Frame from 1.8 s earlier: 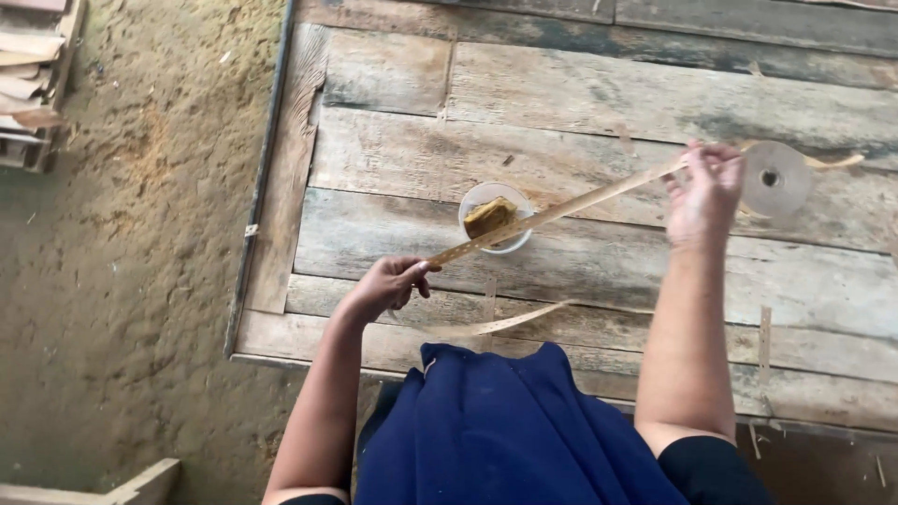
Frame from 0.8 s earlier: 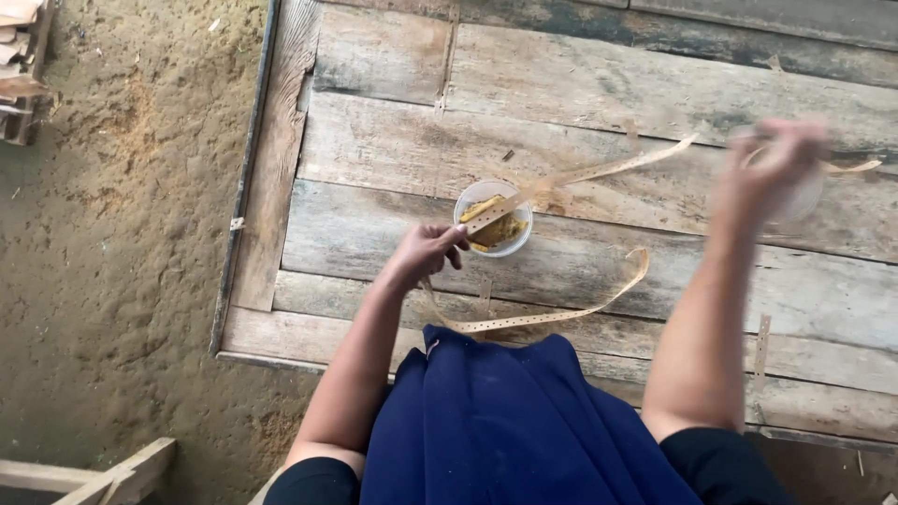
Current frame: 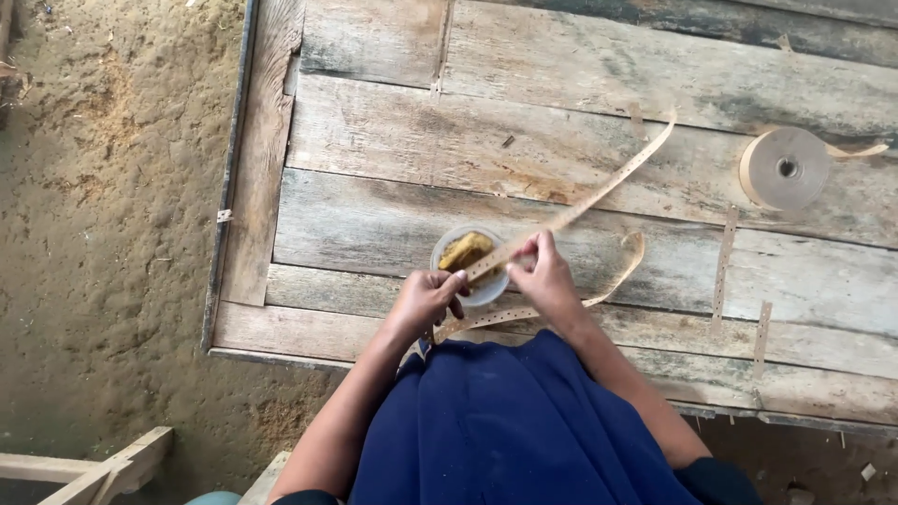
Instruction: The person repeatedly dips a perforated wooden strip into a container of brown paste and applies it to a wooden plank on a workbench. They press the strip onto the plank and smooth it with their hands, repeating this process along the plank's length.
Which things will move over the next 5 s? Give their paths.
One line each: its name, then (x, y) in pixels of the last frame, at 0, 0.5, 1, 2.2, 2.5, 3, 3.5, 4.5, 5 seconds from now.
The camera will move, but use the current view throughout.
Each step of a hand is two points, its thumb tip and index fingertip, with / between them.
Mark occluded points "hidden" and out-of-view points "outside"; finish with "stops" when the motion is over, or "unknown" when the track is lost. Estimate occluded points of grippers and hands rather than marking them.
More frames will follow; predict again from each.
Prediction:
long perforated brown tape strip: (494, 260) (490, 251) (463, 268) (388, 330) (355, 398) (321, 295) (333, 309) (410, 335) (401, 319)
left hand: (464, 275)/(468, 295) (457, 289)/(459, 261) (449, 287)/(454, 312) (299, 420)/(325, 462) (310, 370)/(319, 383) (195, 315)/(155, 305) (440, 299)/(424, 286) (384, 381)/(382, 391) (378, 365)/(380, 368)
right hand: (507, 273)/(523, 255) (532, 207)/(558, 210) (566, 197)/(568, 190) (457, 305)/(450, 259) (454, 300)/(451, 258) (456, 300)/(451, 261) (446, 312)/(452, 260) (448, 327)/(445, 263) (449, 294)/(446, 284)

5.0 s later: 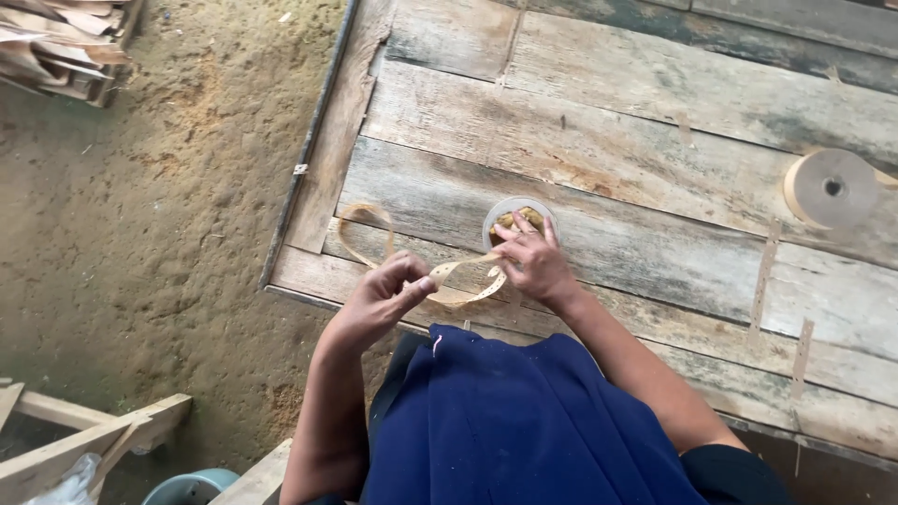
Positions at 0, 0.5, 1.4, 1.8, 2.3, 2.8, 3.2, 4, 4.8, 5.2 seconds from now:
long perforated brown tape strip: (452, 267) (485, 199) (259, 61) outside (347, 74) (377, 67) (373, 66) (372, 63) (370, 63) (370, 71)
left hand: (435, 284)/(434, 291) (422, 273)/(431, 265) (247, 3)/(257, 6) outside outside outside outside outside (399, 8)/outside (393, 20)/outside
right hand: (494, 262)/(491, 253) (547, 122)/(547, 120) (277, 83)/(236, 63) (263, 101)/(260, 104) (325, 129)/(324, 134) (352, 97)/(350, 106) stops

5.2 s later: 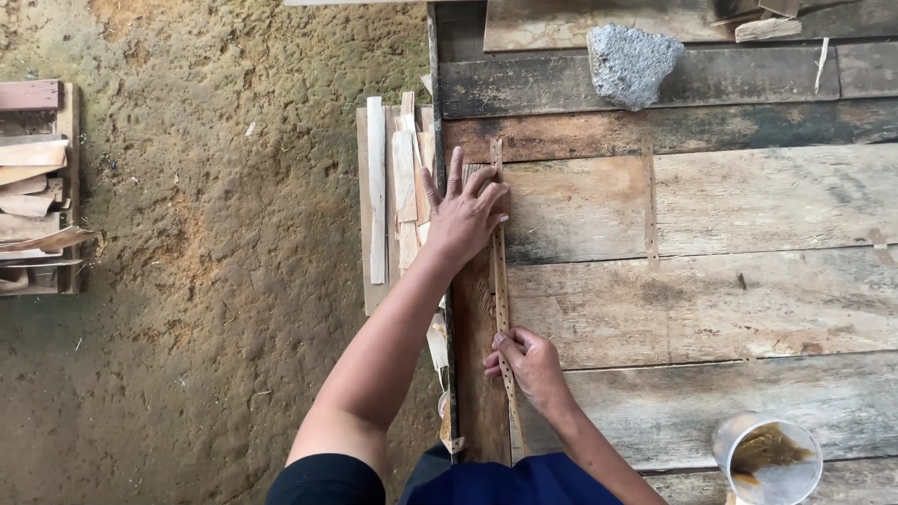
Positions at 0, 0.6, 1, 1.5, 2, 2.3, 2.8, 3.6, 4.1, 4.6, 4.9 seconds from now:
long perforated brown tape strip: (501, 295) (502, 302) (502, 315) (505, 344) (508, 362) (509, 367) (512, 369) (509, 378) (509, 381) (510, 414) (515, 436)
left hand: (502, 218)/(507, 187) (508, 243)/(507, 217) (509, 251)/(508, 218) (510, 263)/(508, 217) (511, 302)/(511, 274) (513, 319)/(510, 273) (514, 320)/(510, 273) (509, 340)/(519, 305) (508, 369)/(513, 332) (516, 378)/(513, 334) (514, 383)/(514, 336)
right hand: (496, 340)/(491, 349) (498, 331)/(494, 348) (499, 348)/(492, 361) (502, 406)/(495, 416) (505, 400)/(496, 413) (506, 398)/(497, 412) (509, 401)/(501, 414) (505, 400)/(496, 415) (504, 403)/(495, 416) (510, 467)/(511, 457) (521, 493)/(513, 495)

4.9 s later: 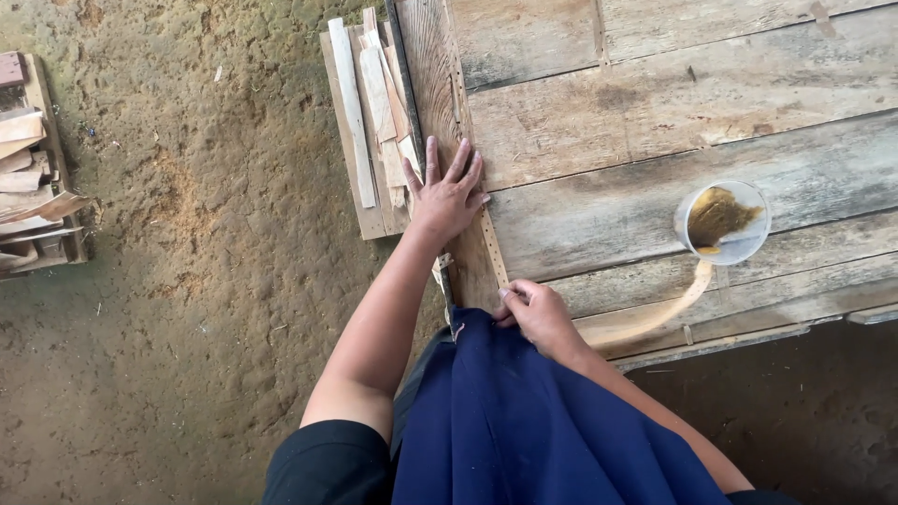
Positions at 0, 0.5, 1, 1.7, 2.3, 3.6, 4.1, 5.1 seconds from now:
long perforated brown tape strip: (492, 245) (494, 263) (497, 272) (499, 292) (501, 304) (500, 292) (504, 297) (502, 309)
left hand: (485, 200)/(480, 157) (489, 203)/(485, 177) (499, 244)/(482, 196) (502, 266)/(488, 219) (505, 282)/(491, 236) stops
right hand: (503, 290)/(498, 298) (495, 292)/(489, 302) (495, 292)/(488, 302) (499, 311)/(490, 323) (494, 326)/(485, 335) (658, 241)/(683, 220) (530, 307)/(536, 300) (503, 330)/(506, 334)

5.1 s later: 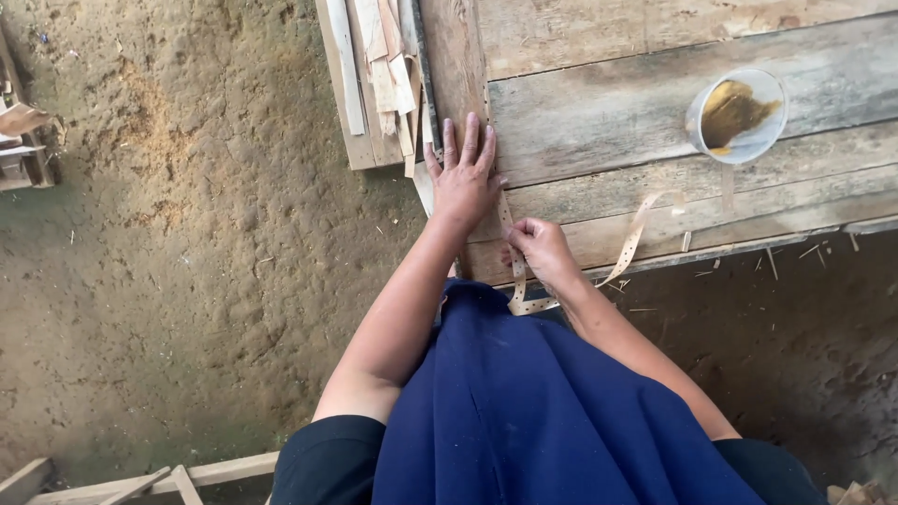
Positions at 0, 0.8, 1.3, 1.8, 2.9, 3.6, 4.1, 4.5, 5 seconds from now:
long perforated brown tape strip: (504, 208) (505, 221) (502, 198) (498, 177) (495, 161) (492, 127) (479, 42) outside outside
short perforated brown tape piece: hidden hidden hidden hidden hidden (629, 154) (596, 144) (615, 119) outside
left hand: (505, 182)/(491, 130) (501, 185)/(498, 151) (493, 213)/(507, 181) (510, 236)/(506, 180) (512, 258)/(507, 181) (514, 272)/(505, 180) (502, 141)/(483, 103) (498, 29)/outside outside
right hand: (504, 229)/(507, 233) (505, 243)/(506, 251) (509, 244)/(509, 252) (506, 253)/(503, 258) (507, 262)/(510, 272) (678, 86)/(716, 76) (517, 183)/(528, 166) (529, 106)/(544, 93) outside

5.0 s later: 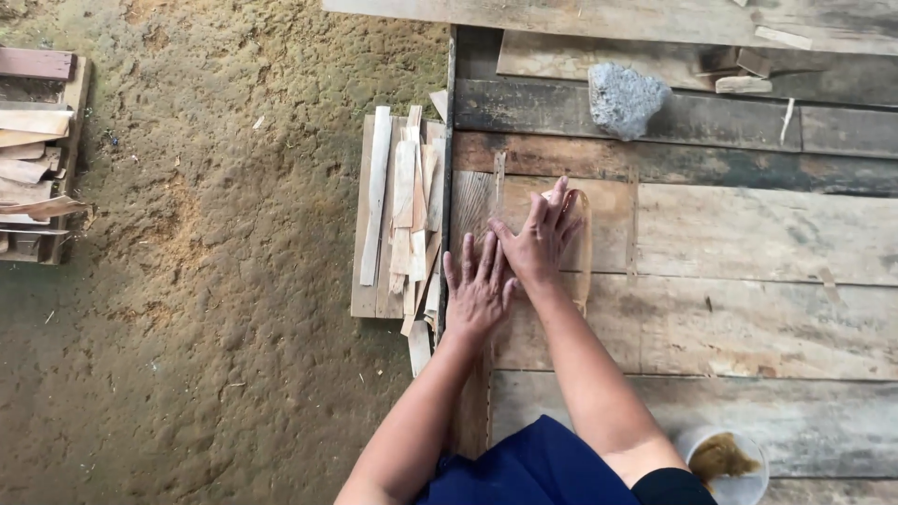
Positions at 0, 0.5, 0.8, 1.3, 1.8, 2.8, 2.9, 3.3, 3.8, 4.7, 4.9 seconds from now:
long perforated brown tape strip: (494, 302) (493, 328) stops
short perforated brown tape piece: (585, 238) (585, 203) (588, 197) (588, 205) (613, 259) (554, 287) (549, 304) (546, 364) (549, 356) (562, 347) (546, 403)
left hand: (515, 279)/(503, 242) (518, 279)/(503, 239) (519, 281)/(505, 239) (483, 286)/(480, 235) (484, 380)/(476, 339) (549, 268)/(545, 233) (541, 268)/(538, 229) (546, 317)/(539, 278) (524, 311)/(531, 271) (539, 369)/(539, 329) (507, 383)/(501, 350)
right hand: (490, 226)/(531, 197) (489, 165)/(537, 142) (497, 145)/(542, 130) (486, 224)/(532, 189) (481, 309)/(523, 271) (567, 397)/(545, 406) (591, 400)/(563, 409) (626, 445)/(594, 455) (598, 431)/(573, 438) (601, 430)/(576, 435) (632, 461)/(599, 461)

